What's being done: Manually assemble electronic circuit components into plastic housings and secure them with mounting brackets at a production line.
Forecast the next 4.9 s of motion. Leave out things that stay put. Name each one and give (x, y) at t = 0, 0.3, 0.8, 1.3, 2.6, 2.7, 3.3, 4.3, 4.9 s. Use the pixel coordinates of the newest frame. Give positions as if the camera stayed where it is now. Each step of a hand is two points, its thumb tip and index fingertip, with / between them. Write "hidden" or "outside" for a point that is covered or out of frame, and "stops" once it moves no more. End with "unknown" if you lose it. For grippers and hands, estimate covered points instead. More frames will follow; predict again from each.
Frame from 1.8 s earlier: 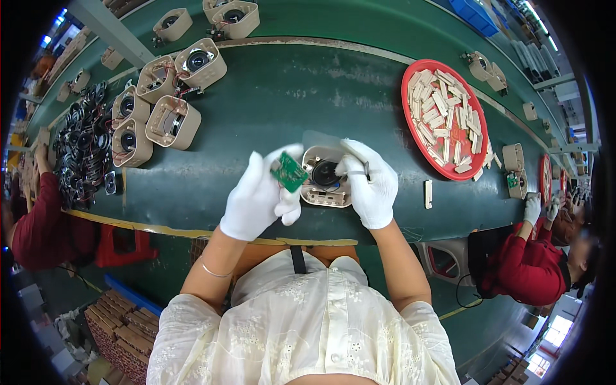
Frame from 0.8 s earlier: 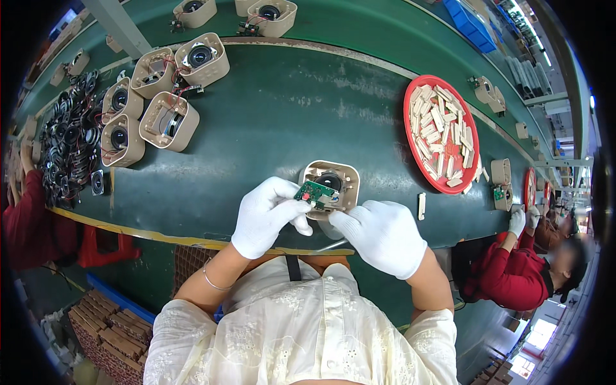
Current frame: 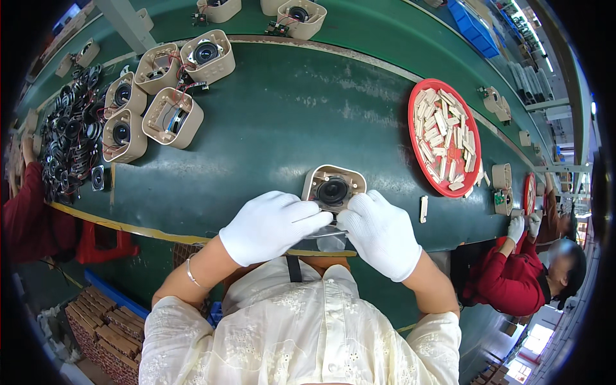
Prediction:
beige speaker housing: (334, 193) (336, 194) (330, 193) (335, 194) (354, 187) (354, 187) (309, 215) (313, 206) (349, 222)
metal tweezers: (325, 234) (326, 241) (323, 242) (404, 227) (391, 228) (415, 210) hidden (336, 227) hidden
translucent plastic strip: (331, 242) (328, 243) (323, 249) hidden (337, 241) (339, 228) hidden (330, 246) hidden
left hand: (304, 229)/(327, 217) (309, 228)/(329, 209) (301, 236)/(318, 219) (312, 238)/(330, 213) (316, 231)/(332, 211) (322, 230)/(336, 206) (318, 228)/(321, 217) (314, 239)/(328, 223) (312, 239)/(321, 228)
right hand: (349, 228)/(345, 220) (343, 229)/(343, 222) (337, 229)/(336, 223) (374, 196)/(372, 179) (370, 204)/(349, 209) (387, 182)/(372, 184) (422, 120)/(426, 122) (339, 222)/(328, 214) (329, 246)/(321, 219)

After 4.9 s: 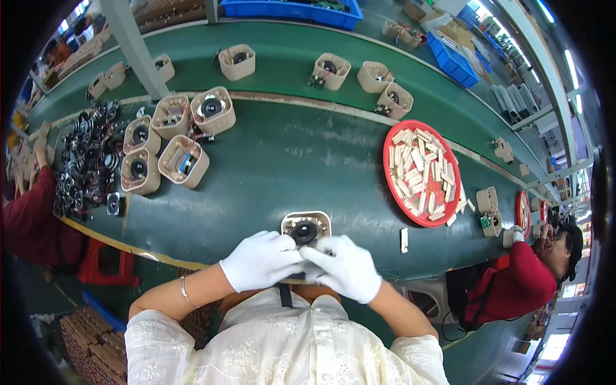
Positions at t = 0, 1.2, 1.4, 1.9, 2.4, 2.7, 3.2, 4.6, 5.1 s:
beige speaker housing: (306, 235) (382, 170) (363, 76) stops
beige speaker housing: (162, 68) (162, 68) (326, 234) (331, 232) (331, 236) (327, 240) (327, 240) (321, 247) (321, 247)
green circuit board: hidden hidden (291, 239) (298, 223) (307, 279) (278, 251) (326, 258) (313, 264) hidden
metal tweezers: hidden (407, 241) (396, 239) (367, 233) (358, 231) hidden hidden (327, 283) (319, 280)
translucent plastic strip: hidden (369, 211) (329, 214) (334, 202) (324, 206) (335, 236) (327, 270) (320, 282) (320, 284)
left hand: (298, 268)/(307, 259) (320, 194)/(331, 194) (291, 248)/(312, 247) (294, 244)/(301, 240) (295, 267)/(309, 266) (282, 254)/(292, 233) (312, 265)/(315, 252) (305, 274)/(317, 249) (297, 273)/(323, 262)
right hand: (315, 275)/(306, 251) (390, 221)/(385, 206) (350, 226)/(347, 210) (352, 216)/(349, 201) (345, 216)/(339, 202) (358, 244)/(351, 228) (330, 287)/(337, 263) (331, 274)/(327, 269) (330, 271)/(331, 268)

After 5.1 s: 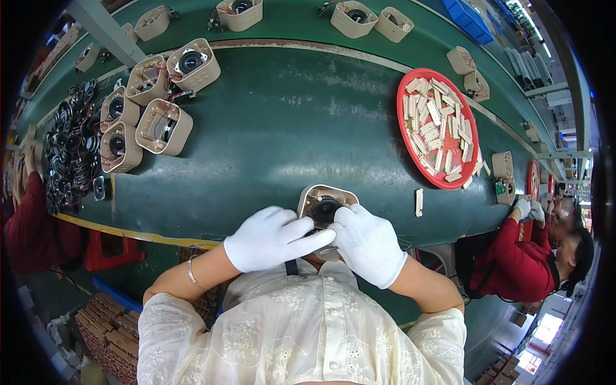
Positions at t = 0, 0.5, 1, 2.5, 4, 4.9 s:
beige speaker housing: (327, 212) (331, 206) (331, 205) (338, 208) (304, 192) (313, 188)
metal tweezers: (325, 249) (421, 233) (386, 236) (404, 208) (321, 219) (324, 216)
translucent plastic strip: (327, 253) (339, 244) (337, 242) (325, 247) (314, 232) (312, 237)
left hand: (301, 241)/(330, 229) (311, 243)/(328, 226) (312, 246)/(331, 225) (306, 234)/(324, 221) (301, 228)/(312, 201) (302, 230)/(311, 215)
right hand: (338, 238)/(339, 234) (399, 220)/(372, 218) (361, 231)/(342, 219) (368, 194)/(354, 193) (328, 217)/(315, 208) (318, 212)/(316, 204)

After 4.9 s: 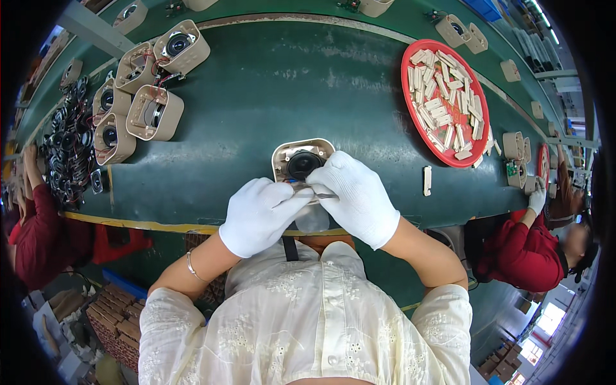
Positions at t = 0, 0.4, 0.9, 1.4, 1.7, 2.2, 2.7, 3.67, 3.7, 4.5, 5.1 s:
beige speaker housing: (304, 167) (302, 173) (303, 156) (376, 55) outside stops
beige speaker housing with blue battery: outside outside outside outside outside (324, 151) (172, 305) (210, 247) (219, 238) (231, 208) (220, 175)
green circuit board: outside outside outside outside outside (306, 208) (292, 201) (263, 187) (270, 190) hidden hidden
beige plastic mounting bracket: (306, 192) (317, 191) (312, 193) (332, 101) hidden hidden hidden hidden hidden hidden hidden
metal tweezers: (324, 196) (414, 193) (383, 211) hidden hidden hidden hidden (326, 234) (321, 232) (313, 219) (313, 226)
translucent plastic strip: (312, 219) (313, 212) (311, 213) (349, 159) (333, 143) (399, 138) (372, 162) (312, 213) (310, 214) (307, 224) (307, 225)
left hand: (301, 212)/(310, 195) (298, 207)/(312, 197) (297, 209)/(311, 196) (312, 119)/(331, 107) outside (318, 150)/(300, 140) (287, 219)/(317, 216) (267, 196)/(270, 177) (271, 198)/(272, 182) (276, 217)/(297, 202) (289, 210)/(303, 183)
right hand: (318, 192)/(315, 184) (372, 173)/(354, 187) (352, 232)/(332, 196) (367, 155)/(367, 134) (361, 141)/(356, 126) (425, 148)/(419, 132) (317, 151)/(305, 136) (333, 218)/(314, 199) (328, 217)/(311, 197) (320, 206)/(316, 198) (318, 211)/(312, 203)

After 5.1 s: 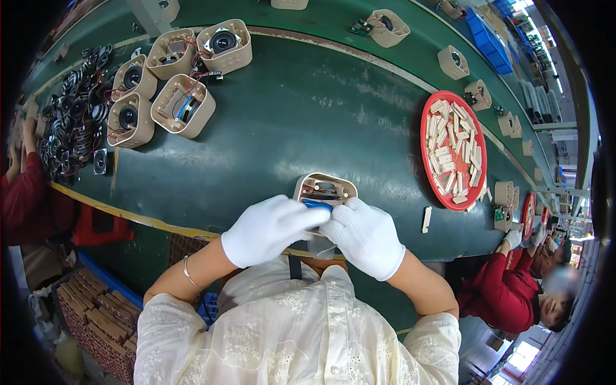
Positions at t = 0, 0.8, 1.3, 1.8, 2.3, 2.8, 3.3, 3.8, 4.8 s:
beige speaker housing with blue battery: (325, 198) (328, 196) (341, 200) (338, 202) (340, 189) (352, 204) (359, 208) (340, 205) (368, 210)
beige plastic mounting bracket: hidden hidden hidden hidden hidden (432, 157) (440, 148) (382, 199) hidden
metal tweezers: (327, 249) (390, 243) (391, 234) (332, 208) (303, 226) hidden hidden hidden hidden
translucent plastic strip: (321, 247) (334, 250) (333, 243) (334, 241) (331, 240) (327, 239) (328, 236) (335, 241) (358, 219)
left hand: (305, 231)/(324, 207) (307, 241)/(328, 222) (313, 234)/(329, 205) (311, 235)/(327, 220) (313, 234)/(328, 220) (308, 234)/(325, 219) (312, 232)/(327, 202) (313, 239)/(328, 200) (313, 231)/(324, 226)
right hand: (333, 236)/(329, 227) (364, 235)/(345, 226) (358, 213)/(341, 216) (341, 199)/(338, 186) (316, 210)/(315, 202) (430, 166)/(435, 160) (427, 173)/(439, 147) (396, 207)/(394, 202) (336, 236)/(327, 208)

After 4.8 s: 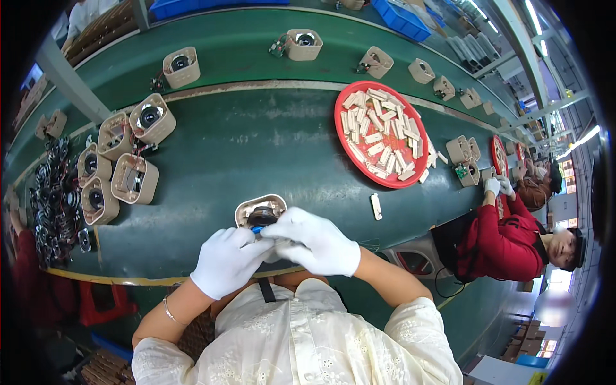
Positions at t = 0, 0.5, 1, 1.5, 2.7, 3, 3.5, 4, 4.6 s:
beige speaker housing with blue battery: (262, 219) (236, 117) (279, 40) stops
beige speaker housing: (181, 67) (181, 67) (212, 68) (293, 233) (287, 229) (287, 229) (294, 230) (290, 232) (288, 231)
green circuit board: (157, 84) (157, 84) hidden hidden (271, 252) (276, 262) hidden hidden hidden
metal tweezers: hidden hidden hidden hidden (310, 276) (314, 268) (303, 268) (310, 263) (338, 261)
translucent plastic strip: (293, 230) (298, 215) (294, 220) (276, 195) (296, 264) (297, 272) stops
left hand: (264, 253)/(271, 246) (246, 156)/(258, 137) (202, 80)/(203, 81) (244, 234)/(258, 223) (275, 257)/(268, 251) (289, 263)/(276, 254) (271, 259)/(292, 244) (270, 268)/(290, 250) (273, 268)/(288, 249)
right hand: (283, 251)/(265, 230) (319, 216)/(312, 202) (315, 215)/(309, 203) (293, 204)/(289, 190) (307, 269)/(306, 252) (308, 262)/(301, 251) (306, 257)/(303, 252) (307, 258)/(300, 253) (303, 257)/(296, 255)

